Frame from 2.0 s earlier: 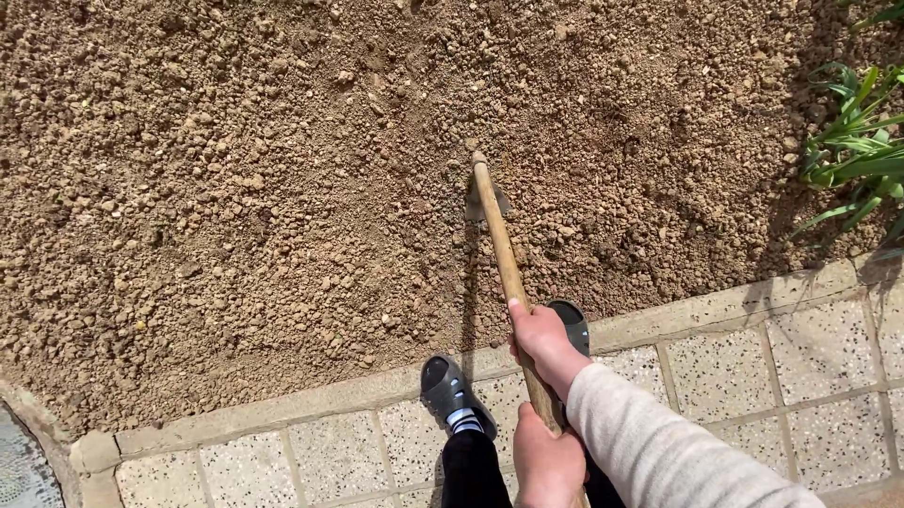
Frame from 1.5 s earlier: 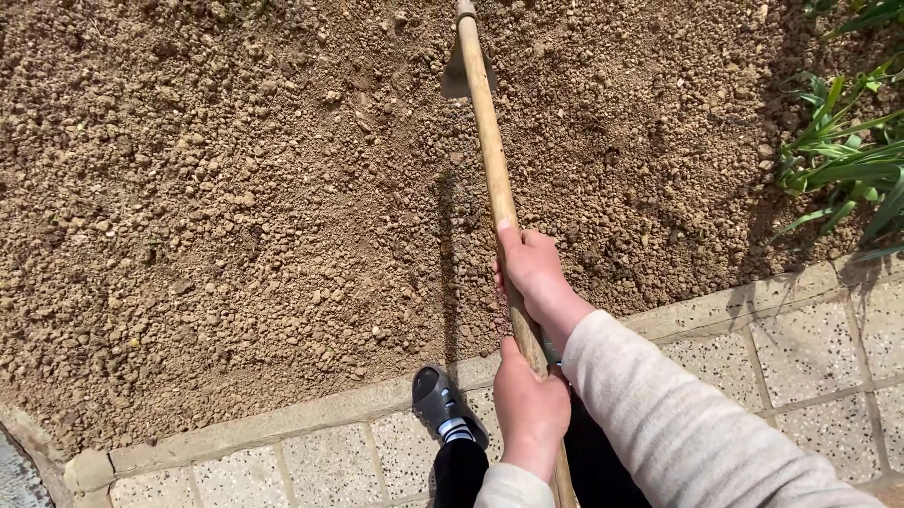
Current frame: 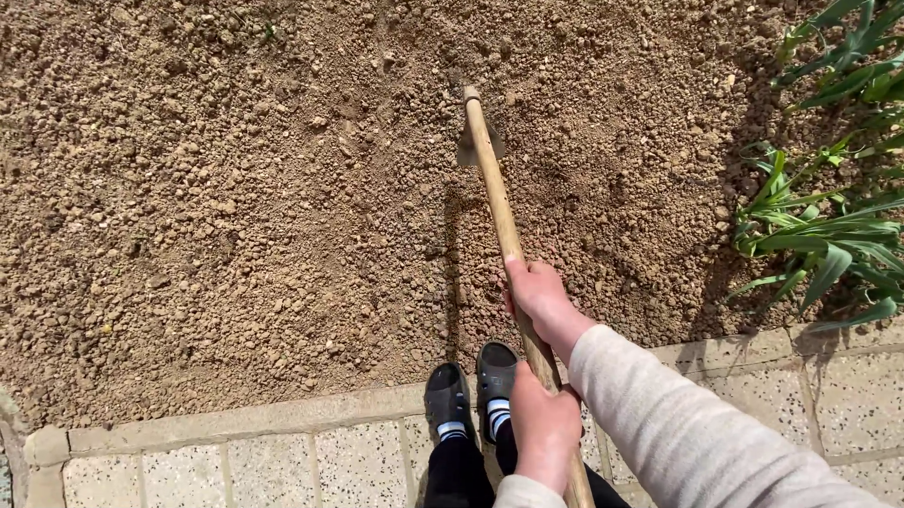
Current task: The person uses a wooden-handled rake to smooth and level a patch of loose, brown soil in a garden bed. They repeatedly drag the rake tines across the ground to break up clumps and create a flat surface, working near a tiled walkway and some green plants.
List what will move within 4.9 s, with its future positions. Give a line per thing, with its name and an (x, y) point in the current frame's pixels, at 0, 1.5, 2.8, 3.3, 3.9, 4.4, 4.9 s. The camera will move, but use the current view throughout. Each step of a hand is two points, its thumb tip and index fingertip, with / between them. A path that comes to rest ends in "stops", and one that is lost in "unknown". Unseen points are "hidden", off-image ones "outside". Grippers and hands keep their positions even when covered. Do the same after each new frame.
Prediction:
wooden-handled hoe: (507, 237) (507, 288) (559, 251) (602, 222) (599, 254) (600, 207) (581, 250)
left hand: (566, 390)/(551, 360) (549, 422)/(536, 400) (601, 406)/(592, 378) (632, 396)/(620, 359) (662, 404)/(644, 387) (663, 368)/(647, 348) (661, 381)/(635, 357)
right hand: (513, 260)/(507, 281) (498, 315)/(506, 319) (546, 290)/(554, 285) (590, 271)/(610, 218) (595, 303)/(605, 257) (596, 264)/(609, 213) (581, 295)/(586, 247)

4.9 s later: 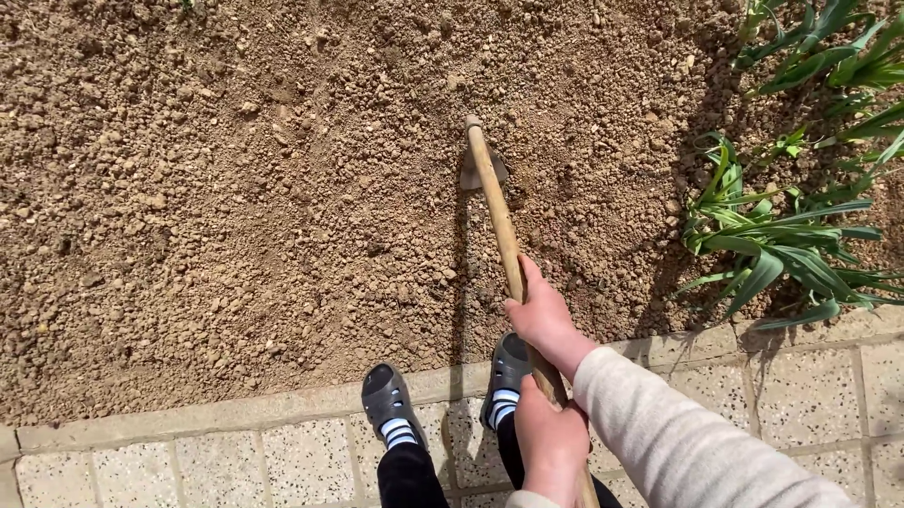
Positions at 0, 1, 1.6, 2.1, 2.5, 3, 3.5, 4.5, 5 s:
wooden-handled hoe: (510, 257) (498, 248) (459, 238) (441, 280) (426, 269) (424, 327) (379, 257) (390, 236) (408, 263)
left hand: (578, 397)/(558, 370) (540, 397)/(539, 368) (518, 394)/(492, 360) (499, 424)/(493, 400) (473, 427)/(470, 403) (458, 464)/(459, 450) (417, 403)/(414, 378) (432, 373)/(431, 354) (453, 391)/(444, 370)
right hand: (508, 304)/(518, 252) (491, 289)/(512, 243) (455, 292)/(474, 236) (441, 324)/(459, 269) (420, 320)/(442, 263) (421, 360)/(441, 316) (372, 292)/(403, 242) (386, 278)/(408, 229) (403, 303)/(424, 255)

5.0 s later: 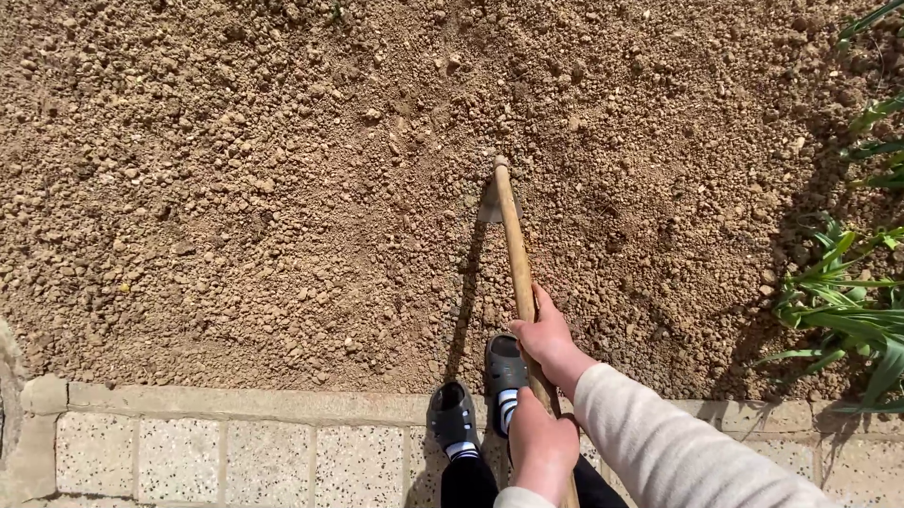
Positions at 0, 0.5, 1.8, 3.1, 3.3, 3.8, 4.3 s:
wooden-handled hoe: (523, 286) (520, 257) (431, 315) (358, 338) (350, 362) (310, 335) (284, 375)
left hand: (558, 421)/(545, 398) (557, 408)/(538, 388) (430, 474)/(426, 447) (386, 480)/(379, 459) (362, 505)/(360, 479) (292, 496)/(290, 473) outside/(273, 495)
right hand: (515, 324)/(535, 281) (510, 298)/(531, 262) (418, 349)/(427, 345) (353, 369)/(362, 366) (347, 392)/(355, 391) (303, 362)/(319, 355) (282, 390)/(292, 396)

